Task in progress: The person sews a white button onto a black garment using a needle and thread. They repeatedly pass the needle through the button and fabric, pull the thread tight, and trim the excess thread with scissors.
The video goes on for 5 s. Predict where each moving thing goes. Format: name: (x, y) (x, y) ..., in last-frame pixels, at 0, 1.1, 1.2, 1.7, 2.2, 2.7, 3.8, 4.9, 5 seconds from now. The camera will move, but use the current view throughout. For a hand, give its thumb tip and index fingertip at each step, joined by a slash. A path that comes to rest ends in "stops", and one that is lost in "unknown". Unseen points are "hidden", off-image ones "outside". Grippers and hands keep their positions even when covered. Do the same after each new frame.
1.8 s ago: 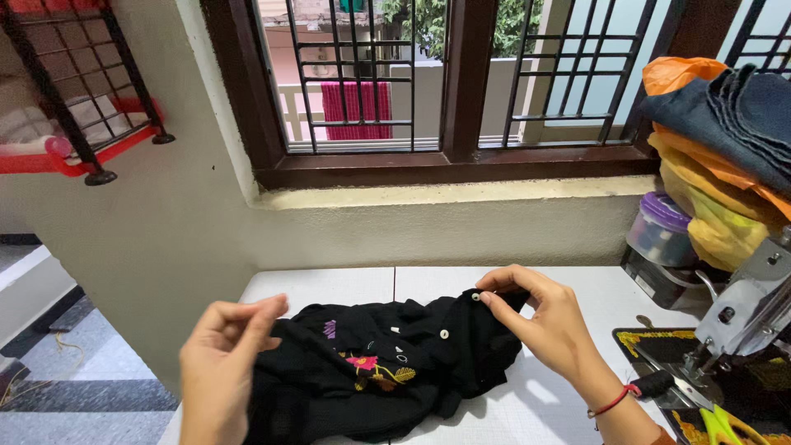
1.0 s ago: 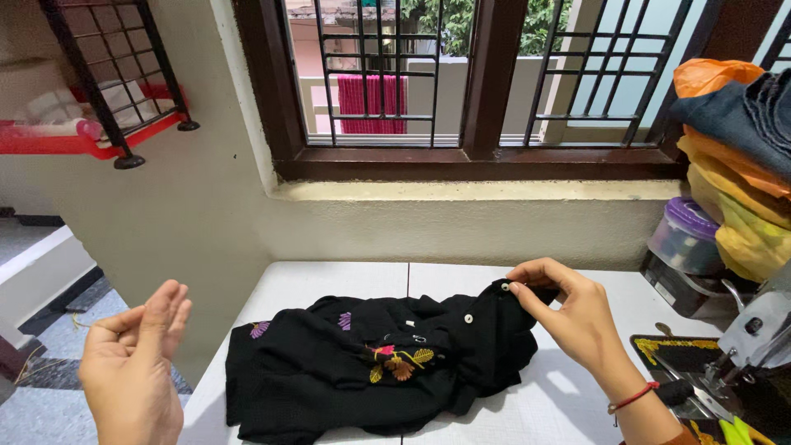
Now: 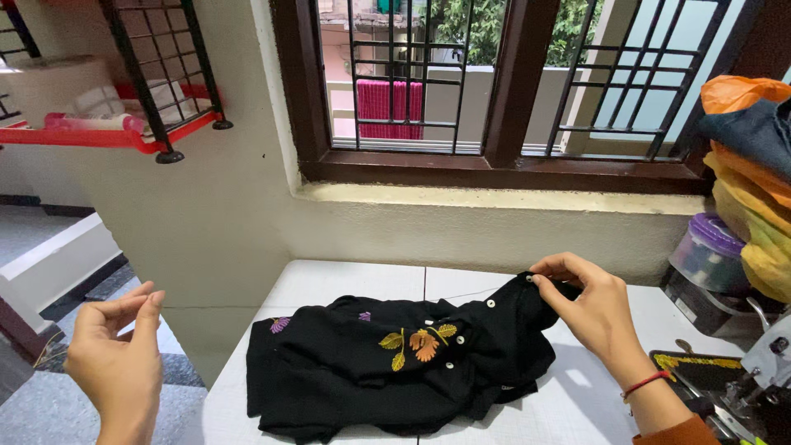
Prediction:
black embroidered garment: (400, 363) (403, 363) (403, 364) (375, 360) (393, 358) stops
sewing needle with black thread: (158, 297) (367, 273) (391, 269) (485, 302) (514, 317) (512, 317) (512, 319) (519, 319) (519, 320)
small white button: (530, 278) (520, 285) (518, 289) (512, 299) (511, 303) (511, 306) (511, 311) (519, 310) (518, 310)
left hand: (155, 295)/(144, 309) (360, 267)/(367, 257) (387, 274)/(391, 260) (483, 312)/(487, 309) (511, 326)/(513, 331) (510, 325)/(512, 328) (511, 326)/(513, 334) (516, 327)/(520, 332) (515, 328)/(519, 333)
right hand: (538, 282)/(539, 271) (530, 287)/(528, 279) (530, 292)/(527, 285) (525, 299)/(520, 292) (525, 303)/(518, 296) (526, 306)/(519, 298) (528, 312)/(521, 304) (537, 309)/(527, 304) (536, 309)/(526, 304)

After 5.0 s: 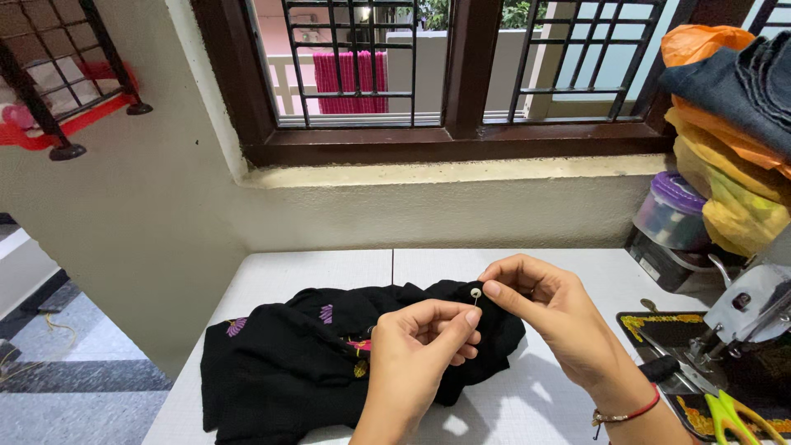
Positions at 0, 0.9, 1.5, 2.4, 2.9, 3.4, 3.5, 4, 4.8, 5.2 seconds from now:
black embroidered garment: (349, 357) (348, 358) (347, 359) (347, 354) (354, 351) (356, 350) (356, 351) (357, 351) (355, 322) (365, 340)
sewing needle with black thread: (476, 303) (475, 303) (476, 307) (485, 326) (488, 335) (488, 333) (488, 334) (493, 321) (485, 280) (497, 267)
left hand: (472, 313)/(477, 316) (472, 311)/(475, 317) (471, 316)/(476, 320) (477, 331)/(481, 327) (481, 340)/(484, 327) (481, 338)/(476, 327) (481, 337)/(471, 327) (476, 324)/(447, 337) (408, 358)/(400, 339) (292, 365)/(306, 355)
right hand: (494, 289)/(484, 284) (492, 292)/(483, 287) (494, 307)/(490, 293) (496, 329)/(497, 313) (501, 339)/(503, 322) (500, 338)/(504, 324) (499, 338)/(505, 322) (494, 329)/(502, 313) (499, 285)/(491, 265) (508, 268)/(504, 254)

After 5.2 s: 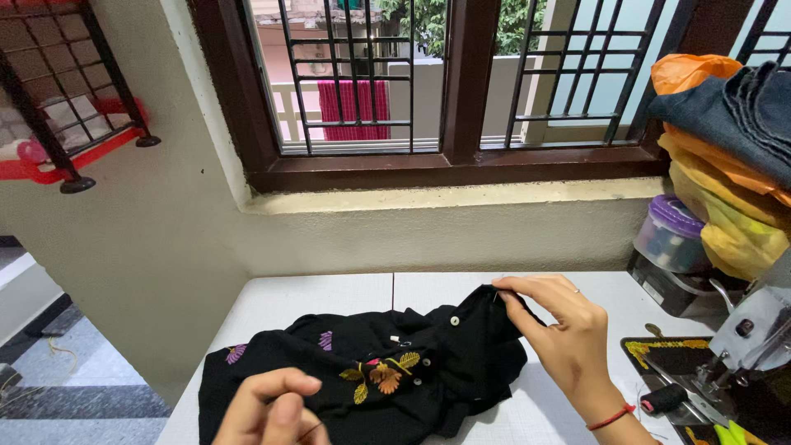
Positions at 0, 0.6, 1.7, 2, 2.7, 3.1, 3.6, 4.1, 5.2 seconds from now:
black embroidered garment: (365, 371) (364, 374) (325, 369) (328, 366) (324, 369) (371, 382) (368, 386) (365, 387) (374, 392)
sewing needle with black thread: (496, 295) (501, 290) (478, 323) (481, 325) (458, 314) (418, 294) (338, 277) (341, 284) (460, 331)
left hand: (291, 396)/(305, 385) (234, 416)/(244, 418) (453, 301)/(460, 292) (467, 309)/(475, 304) (448, 302)/(453, 311) (400, 282)/(405, 291) (315, 271)/(324, 277) (324, 274)/(320, 273) (460, 332)/(452, 332)
right hand: (507, 297)/(502, 282) (510, 291)/(509, 276) (486, 321)/(482, 308) (488, 323)/(482, 316) (492, 329)/(484, 328) (494, 330)/(486, 331) (498, 334)/(490, 333) stops

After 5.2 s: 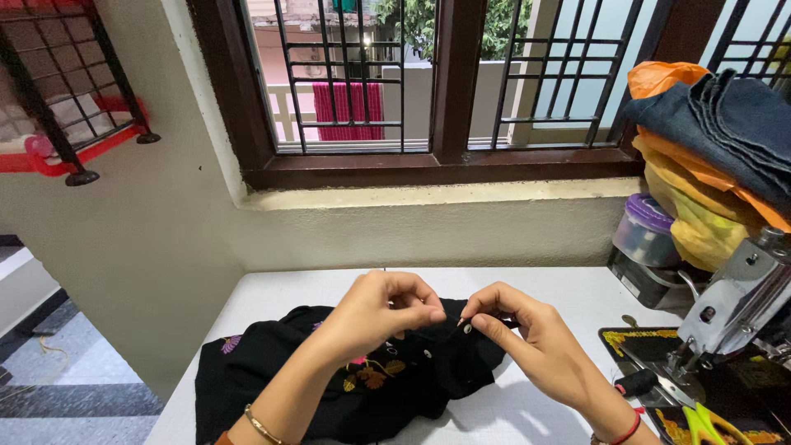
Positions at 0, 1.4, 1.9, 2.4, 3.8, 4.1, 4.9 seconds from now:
sewing needle with black thread: (441, 316) (312, 279) (389, 299) (444, 331) (379, 292) (371, 290) (352, 288)
left hand: (442, 317)/(434, 318) (314, 280)/(307, 281) (387, 296)/(389, 291) (449, 330)/(453, 329) (380, 287)/(378, 297) (370, 288)/(369, 298) (354, 286)/(351, 294)

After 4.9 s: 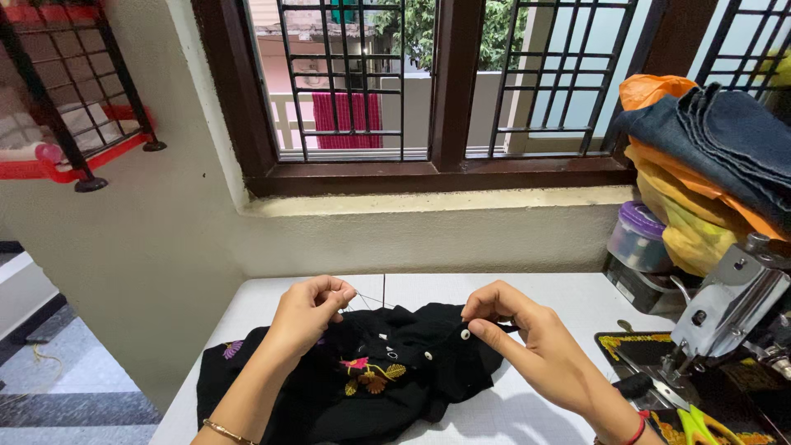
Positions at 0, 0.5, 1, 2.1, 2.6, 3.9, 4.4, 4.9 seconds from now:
black embroidered garment: (356, 373) (357, 374) (356, 374) (354, 367) (321, 359) (339, 342) stops
sewing needle with black thread: (352, 294) (348, 291) (334, 295) (386, 284) (446, 304) (461, 322) stops
left hand: (354, 292)/(351, 300) (343, 287)/(342, 290) (336, 287)/(328, 266) (378, 285)/(388, 276) (436, 310)/(436, 301) (438, 316)/(450, 309) (435, 321)/(452, 309) (439, 327)/(450, 309)
right hand: (474, 327)/(470, 321) (472, 329)/(471, 319) (482, 320)/(483, 319) (484, 324)/(480, 311) (476, 321)/(481, 311) (471, 340)/(486, 331) stops

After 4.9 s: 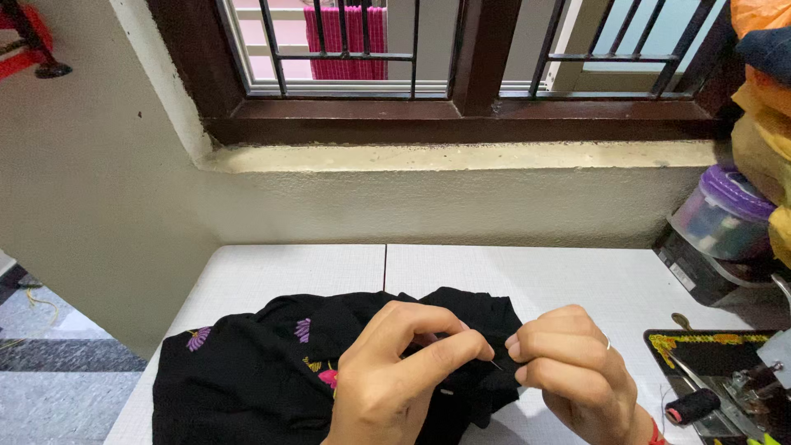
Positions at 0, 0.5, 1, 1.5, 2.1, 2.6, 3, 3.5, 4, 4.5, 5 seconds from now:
sewing needle with black thread: (494, 363) (472, 343) (467, 336) (470, 340) (470, 336) hidden hidden hidden hidden hidden hidden
small white button: hidden (483, 351) (476, 349) (481, 350) (481, 344) (485, 342) (484, 340) (482, 334) (482, 342) (476, 344) (474, 332)
left hand: (461, 359)/(481, 339) (438, 330)/(461, 321) (443, 332)/(458, 325) (457, 339)/(463, 332) (456, 343)/(463, 332) (455, 346)/(463, 338) (461, 345)/(458, 332) (462, 342)/(466, 330) (463, 344)/(468, 340) (457, 349)/(472, 340) (463, 346)/(469, 327)
right hand: (507, 365)/(531, 365) (495, 354)/(499, 338) (487, 351)/(482, 344) (488, 362)/(484, 341) (489, 356)/(484, 334) (492, 354)/(489, 333) (489, 352)/(484, 332) (493, 344)/(487, 328) (491, 352)/(485, 336) (487, 355)/(482, 339) (487, 343)/(479, 324)

